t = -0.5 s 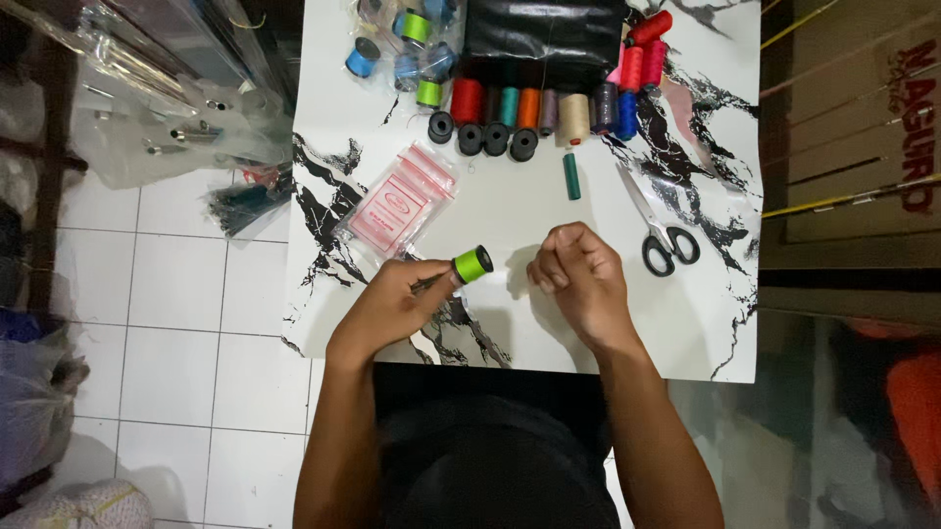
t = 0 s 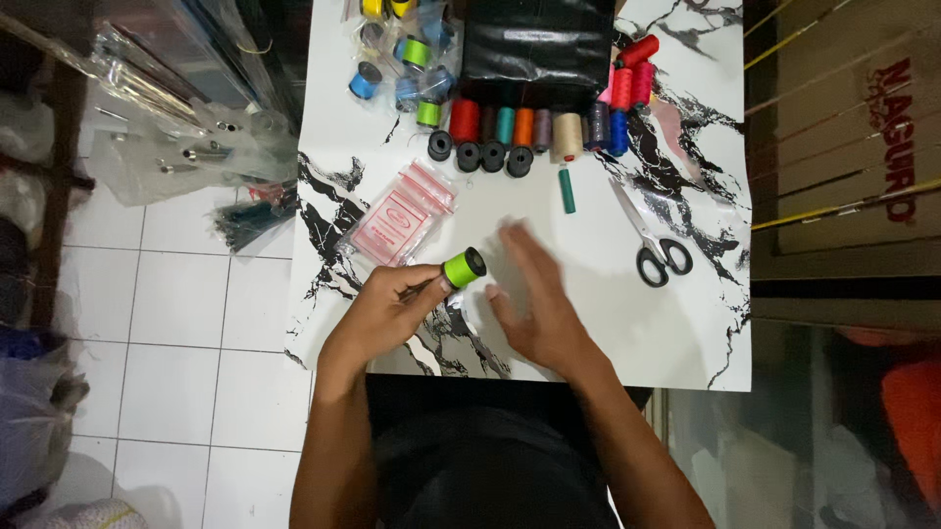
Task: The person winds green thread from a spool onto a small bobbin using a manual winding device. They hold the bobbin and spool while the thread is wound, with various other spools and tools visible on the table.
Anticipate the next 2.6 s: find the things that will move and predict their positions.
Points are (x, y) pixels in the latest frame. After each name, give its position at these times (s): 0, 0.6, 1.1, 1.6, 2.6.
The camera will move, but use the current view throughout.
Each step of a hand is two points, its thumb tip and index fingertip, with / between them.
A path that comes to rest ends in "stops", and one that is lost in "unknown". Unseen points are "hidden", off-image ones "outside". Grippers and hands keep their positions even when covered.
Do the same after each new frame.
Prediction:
black bobbin with lime green thread: (463, 267) (455, 259) (461, 265) (476, 273) (484, 270)
left hand: (442, 285)/(459, 288) (427, 279)/(446, 269) (434, 279)/(442, 289) (454, 281)/(454, 282) (460, 279)/(456, 287)
right hand: (493, 287)/(502, 231) (483, 283)/(466, 280) (485, 302)/(471, 306) (492, 311)/(486, 322) (504, 262)/(502, 263)

